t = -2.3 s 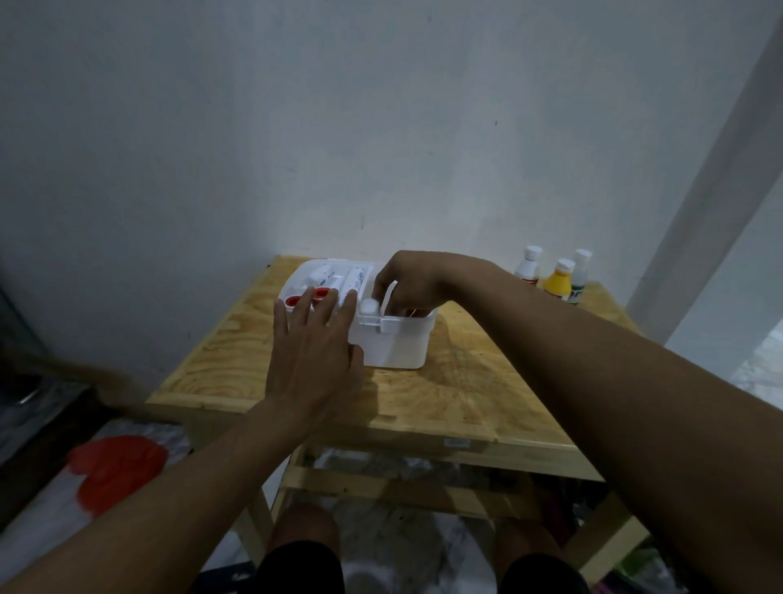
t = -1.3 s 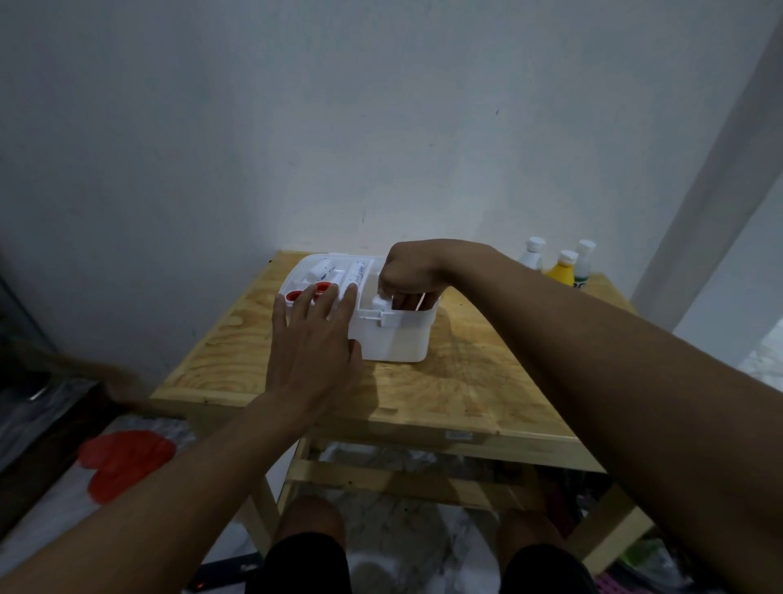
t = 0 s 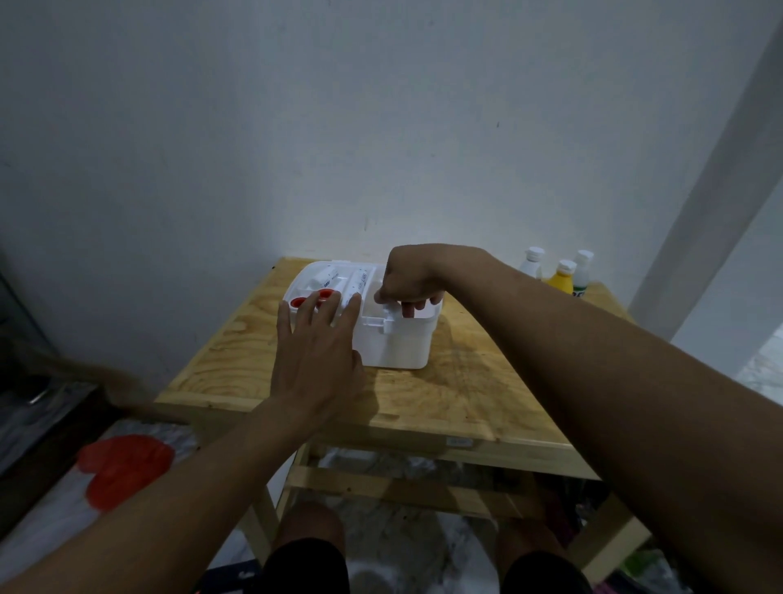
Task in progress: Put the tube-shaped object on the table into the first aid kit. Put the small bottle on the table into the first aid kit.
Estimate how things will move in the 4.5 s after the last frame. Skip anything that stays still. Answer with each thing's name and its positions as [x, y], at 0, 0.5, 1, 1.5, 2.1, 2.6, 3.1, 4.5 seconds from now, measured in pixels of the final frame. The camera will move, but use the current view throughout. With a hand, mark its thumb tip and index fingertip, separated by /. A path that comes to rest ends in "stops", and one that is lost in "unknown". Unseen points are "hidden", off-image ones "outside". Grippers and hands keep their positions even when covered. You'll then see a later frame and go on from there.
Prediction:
white tube: [390, 309] [375, 309] [374, 310] [404, 307] stops
white tube: hidden hidden hidden hidden [546, 327] [516, 315] [496, 280] [416, 304]
left hand: [349, 360]/[347, 306] [348, 363]/[346, 308] [348, 367]/[347, 310] [351, 357]/[350, 301] [360, 354]/[356, 303] [376, 352]/[370, 305] [376, 354]/[375, 302] [380, 351]/[377, 295]
right hand: [380, 294]/[395, 306] [377, 293]/[391, 312] [383, 298]/[389, 311] [396, 272]/[395, 289] [513, 286]/[516, 291] [538, 322]/[533, 313] [494, 284]/[509, 280] [434, 292]/[422, 292]

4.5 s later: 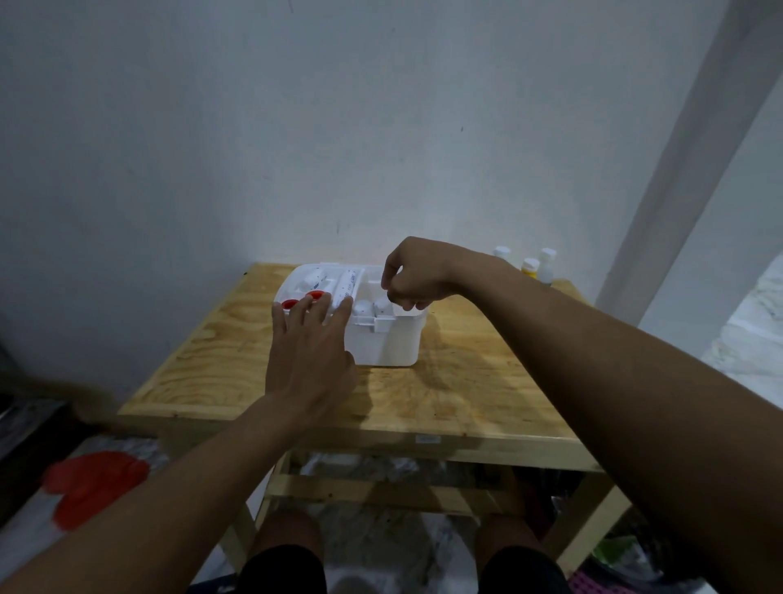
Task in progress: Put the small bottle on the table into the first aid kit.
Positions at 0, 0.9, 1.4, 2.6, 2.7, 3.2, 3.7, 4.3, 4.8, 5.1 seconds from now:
small yellow bottle: [530, 269] [530, 269] [520, 315] [392, 288] stops
small white bottle with red label: [502, 255] [502, 255] [502, 255] [502, 255] [502, 255] [502, 255] [502, 255] [494, 281] [430, 219] [410, 247]
left hand: [349, 353]/[345, 297] [363, 352]/[359, 302] [362, 355]/[358, 303] [364, 338]/[354, 304] [360, 323]/[349, 300] [359, 310]/[347, 291] stops
right hand: [399, 292]/[389, 293] [522, 287]/[537, 263] [522, 282]/[526, 273] [385, 284]/[402, 268] [385, 286]/[403, 272] [393, 283]/[405, 286] [484, 247]/[486, 237] [486, 261]/[494, 251] [435, 183]/[445, 187] [408, 218]/[419, 213]

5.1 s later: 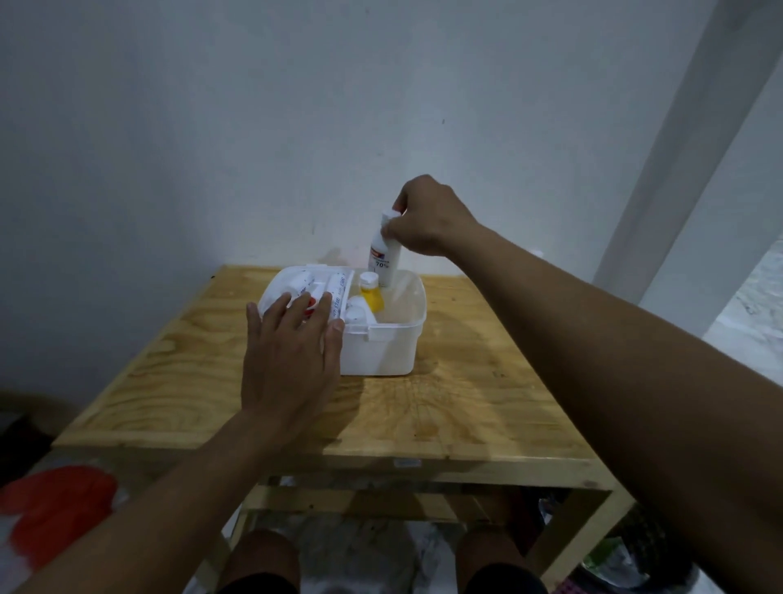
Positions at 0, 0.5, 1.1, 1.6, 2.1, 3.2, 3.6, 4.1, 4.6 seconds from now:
small white bottle with red label: [384, 254] [376, 253] [389, 296] [392, 284] stops
small white bottle with green label: [534, 267] [534, 267] [534, 267] [534, 267] [534, 267] [417, 242] [399, 295] [394, 305] [391, 303]
left hand: [335, 322]/[321, 303] [334, 323]/[322, 303] [334, 322]/[322, 302] [334, 323]/[320, 300] [335, 322]/[324, 298] [336, 322]/[323, 300] [334, 323]/[325, 300] [336, 324]/[326, 300] [299, 252]/[298, 233]
right hand: [384, 219]/[397, 213] [374, 218]/[390, 212] [393, 273]/[399, 262] [425, 247]/[428, 239] [525, 278]/[536, 249] [428, 192]/[430, 182] [400, 262]/[399, 249] [387, 301]/[393, 272] [404, 254]/[410, 258]

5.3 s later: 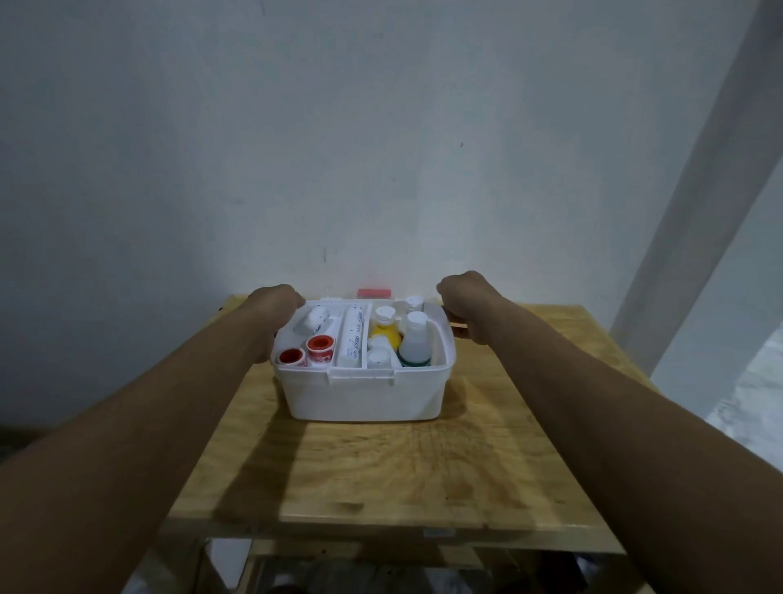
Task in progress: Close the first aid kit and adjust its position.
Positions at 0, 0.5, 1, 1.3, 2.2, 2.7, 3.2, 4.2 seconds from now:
white first aid kit with clear lid: [363, 363] [365, 364] [366, 368] [367, 368] [364, 380] [365, 377] [363, 374] [424, 295]
left hand: [299, 308]/[304, 315] [307, 301]/[307, 314] [293, 294]/[303, 275] [272, 264]/[300, 275] [373, 408]/[342, 311] [364, 393]/[329, 308] [321, 398]/[291, 311] [396, 309]/[371, 251]
right hand: [444, 299]/[437, 300] [435, 305]/[430, 309] [448, 266]/[429, 277] [459, 245]/[429, 271] [394, 351]/[417, 303] [397, 384]/[419, 304] [405, 404]/[435, 307] [452, 313]/[481, 249]

